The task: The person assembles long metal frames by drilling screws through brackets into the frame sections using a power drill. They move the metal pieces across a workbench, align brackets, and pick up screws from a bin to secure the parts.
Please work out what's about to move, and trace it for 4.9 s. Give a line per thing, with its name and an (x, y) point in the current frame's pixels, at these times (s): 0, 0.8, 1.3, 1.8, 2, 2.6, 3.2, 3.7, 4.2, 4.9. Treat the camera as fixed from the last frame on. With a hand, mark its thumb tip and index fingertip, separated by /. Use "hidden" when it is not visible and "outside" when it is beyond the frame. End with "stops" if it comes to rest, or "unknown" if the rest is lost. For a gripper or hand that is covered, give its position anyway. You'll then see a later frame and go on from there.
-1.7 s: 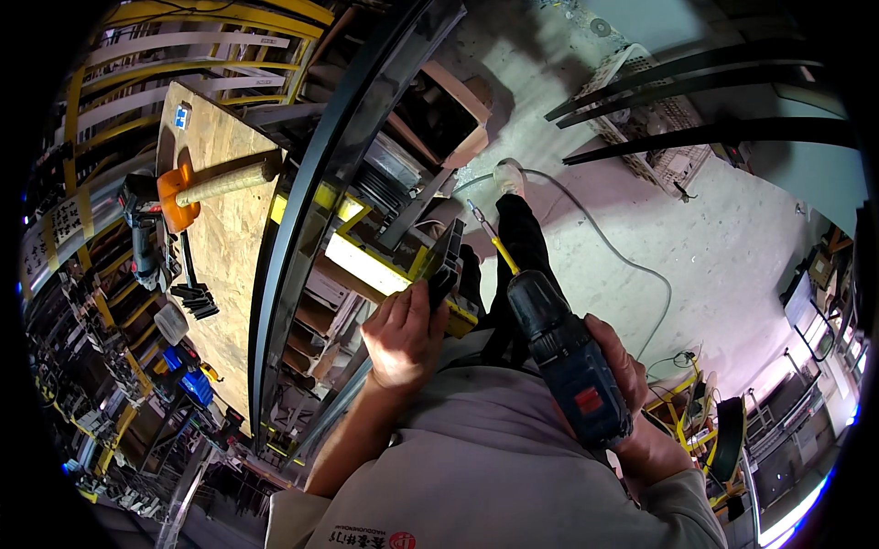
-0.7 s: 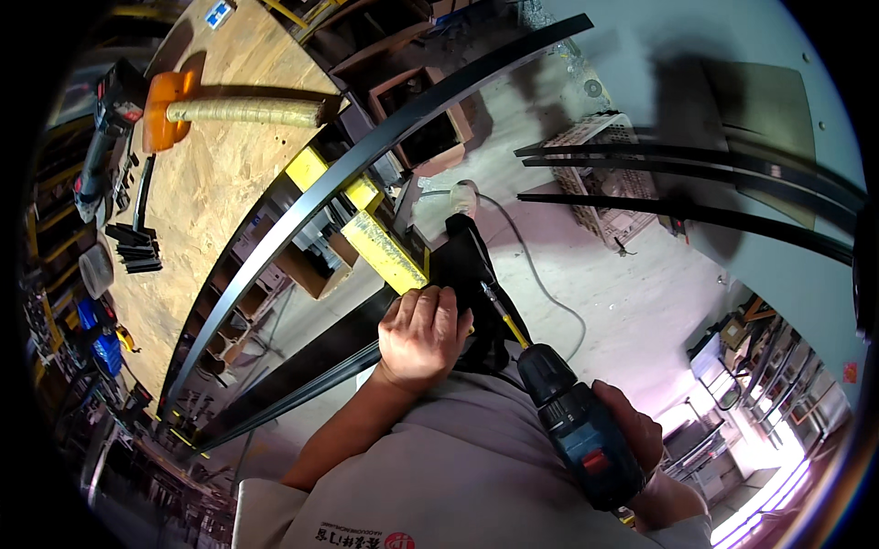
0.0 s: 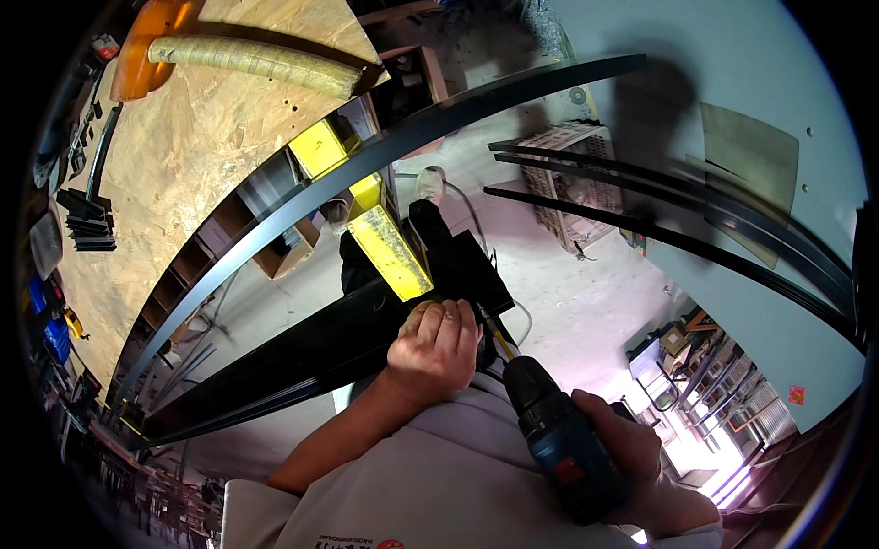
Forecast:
blue cordless drill with yellow bit: (563, 442) (534, 449) (536, 454) (534, 443) (532, 440) (528, 427) (558, 468) (522, 474) (438, 448) (263, 475)
long black metal frame section: (319, 354) (323, 338) (321, 335) (325, 335) (326, 332) (331, 329) (285, 382) (280, 367) (224, 398) (215, 412)
left hand: (474, 324)/(460, 302) (473, 330)/(463, 310) (471, 334)/(464, 309) (470, 333)/(463, 310) (468, 332)/(462, 310) (472, 330)/(463, 310) (466, 314)/(459, 304) (310, 376)/(294, 373) (260, 392)/(253, 388) (59, 318)/(60, 319)
right hand: (553, 478)/(578, 395) (540, 482)/(563, 401) (574, 472)/(556, 401) (588, 461)/(558, 384) (584, 453)/(557, 383) (561, 465)/(551, 378) (577, 484)/(581, 425) (499, 493)/(535, 457) (441, 462)/(464, 449) (244, 461)/(244, 446)

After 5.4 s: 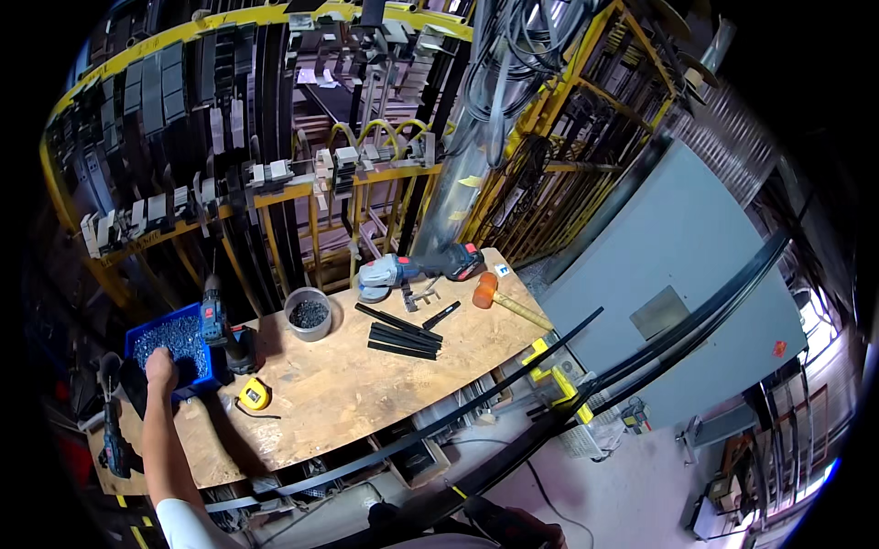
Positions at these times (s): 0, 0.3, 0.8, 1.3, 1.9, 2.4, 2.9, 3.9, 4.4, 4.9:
blue cordless drill with yellow bit: (503, 523) (503, 533) (511, 542) (516, 540) (546, 530) (583, 527) (590, 527) (578, 536) (570, 527) (581, 513)
small silver screw: hidden hidden hidden hidden hidden (499, 472) (524, 476) (511, 481) (496, 470) (522, 456)
left hand: (166, 358)/(168, 358) (167, 351)/(169, 355) (172, 353)/(167, 352) (161, 345)/(156, 348) (294, 422)/(299, 421) (487, 463)/(493, 467) (511, 470)/(520, 473) (500, 470)/(509, 469) (481, 461)/(497, 468) (471, 495)/(465, 481)
right hand: (504, 526)/(520, 489) (502, 548)/(517, 512) outside/(519, 528) outside/(523, 528) (544, 544)/(550, 511) (577, 531)/(592, 502) (582, 532)/(600, 504) (581, 526)/(586, 514) (569, 527)/(578, 504) (575, 518)/(586, 492)

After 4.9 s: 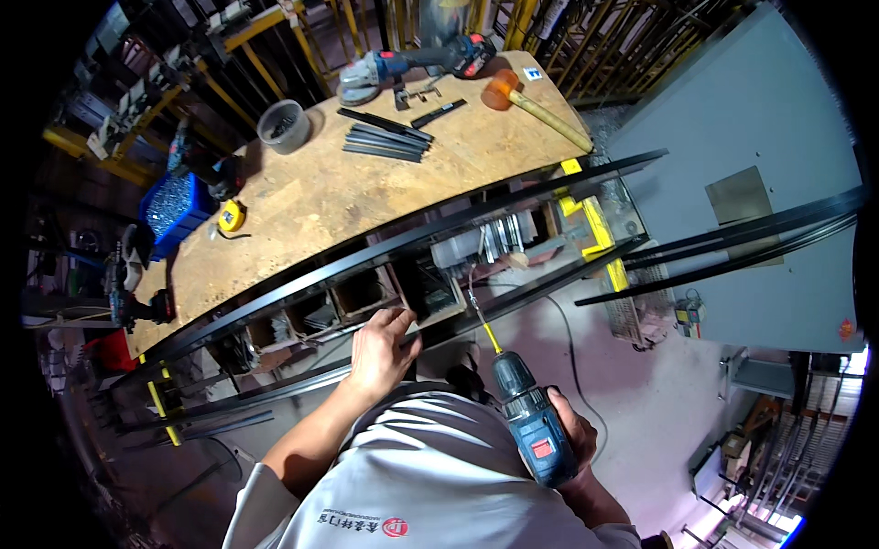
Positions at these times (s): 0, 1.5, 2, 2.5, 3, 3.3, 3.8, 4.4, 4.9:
blue cordless drill with yellow bit: (533, 421) (497, 434) (488, 427) (461, 397) (435, 397) (433, 402) (423, 390) (421, 386) (431, 403)
long black metal frame section: (415, 339) (432, 346) (411, 364) (415, 372) (417, 377) (420, 383) (422, 386) (424, 391) (412, 376)
small silver screw: (472, 298) (450, 351) (446, 359) (430, 351) (424, 348) (425, 350) (419, 345) stops
left hand: (418, 340)/(413, 319) (406, 370)/(400, 348) (414, 371)/(407, 349) (418, 374)/(410, 352) (414, 371)/(409, 355) (415, 370)/(409, 356) (405, 366)/(406, 358) (404, 366)/(406, 360) (420, 371)/(413, 352)
right hand: (525, 425)/(550, 391) (495, 450)/(513, 403) (489, 445)/(498, 394) (461, 423)/(469, 361) (446, 413)/(441, 357) (445, 422)/(438, 366) (438, 408)/(429, 357) (430, 407)/(427, 357) (443, 423)/(439, 358)

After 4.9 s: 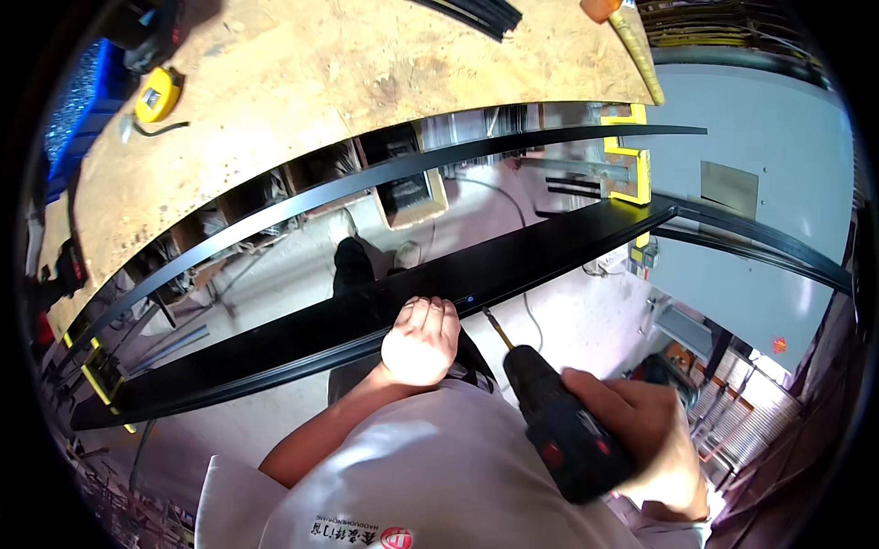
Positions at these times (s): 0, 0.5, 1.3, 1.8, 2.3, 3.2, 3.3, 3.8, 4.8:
blue cordless drill with yellow bit: (563, 425) (546, 425) (551, 442) (560, 437) (553, 438) (428, 476) (426, 479) (385, 516) (398, 513)
long black metal frame section: (401, 302) (324, 268) (393, 205) (440, 194) (275, 328) stops
small silver screw: hidden hidden hidden hidden hidden hidden hidden (272, 387) (308, 404)
left hand: (451, 323)/(446, 301) (279, 360)/(265, 350) (416, 272)/(392, 262) (498, 245)/(480, 231) (178, 106)/(184, 112) (82, 94)/(83, 93) unknown
right hand: (573, 443)/(576, 370) (540, 442)/(556, 402) (534, 462)/(572, 423) (543, 453)/(579, 419) (515, 461)/(548, 438) (401, 474)/(432, 444) (401, 479)/(430, 450) (391, 517)/(402, 508) (413, 514)/(405, 498)

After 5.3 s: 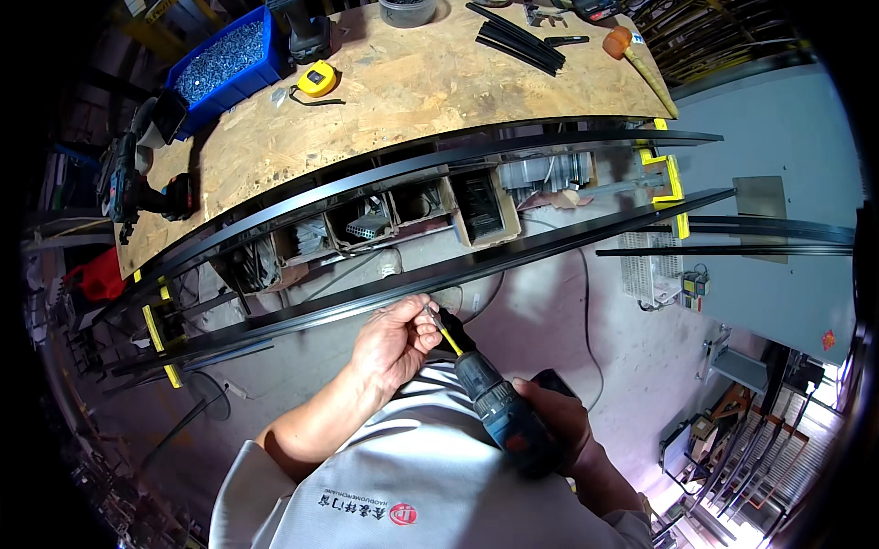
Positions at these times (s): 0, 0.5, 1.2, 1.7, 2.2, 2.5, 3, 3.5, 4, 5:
blue cordless drill with yellow bit: (505, 414) (513, 412) (542, 406) (531, 392) (505, 367) (490, 345) (477, 351) (468, 353) (462, 348) (462, 318)
long black metal frame section: (398, 287) (398, 287) (434, 278) (407, 282) (403, 282) (398, 281) (396, 281) (398, 279) (399, 278) (393, 286)
small silver screw: (431, 313) (437, 314) (474, 303) (471, 304) (452, 303) (449, 299) (448, 301) (447, 304) (446, 300) (447, 289)
left hand: (418, 293)/(426, 302) (436, 295)/(440, 307) (422, 309)/(415, 284) (418, 312)/(414, 290) (421, 315)/(417, 292) (420, 316)/(419, 291) (423, 316)/(419, 295) (423, 313)/(417, 296) (422, 313)/(416, 298) (427, 313)/(422, 293)
right hand: (506, 436)/(512, 383) (521, 433)/(530, 378) (532, 425)/(554, 372) (522, 414)/(543, 355) (502, 392)/(515, 324) (491, 370)/(497, 300) (487, 372)/(483, 301) (491, 362)/(475, 311) (488, 358)/(469, 308) (479, 349)/(465, 274)

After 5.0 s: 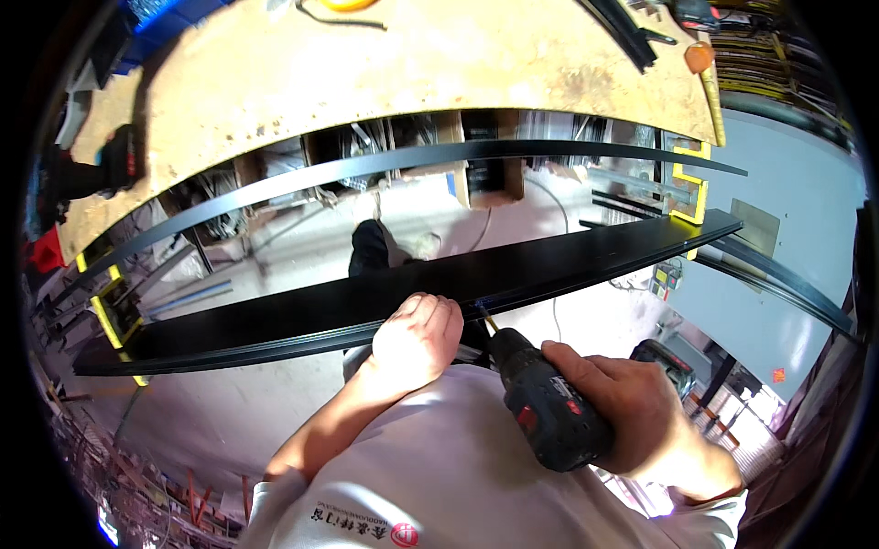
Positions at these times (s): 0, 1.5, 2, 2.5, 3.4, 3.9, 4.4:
blue cordless drill with yellow bit: (548, 401) (523, 454) (498, 475) (468, 498) (297, 546) (221, 531) (229, 503)
long black metal frame section: (415, 294) (487, 287) stops
left hand: (454, 327)/(451, 306) outside outside unknown
right hand: (561, 433)/(557, 348) (497, 489)/(552, 434) (470, 501)/(533, 455) (441, 513)/(486, 490) (295, 544)/(298, 548) (232, 536)/(219, 528) (242, 514)/(226, 489)

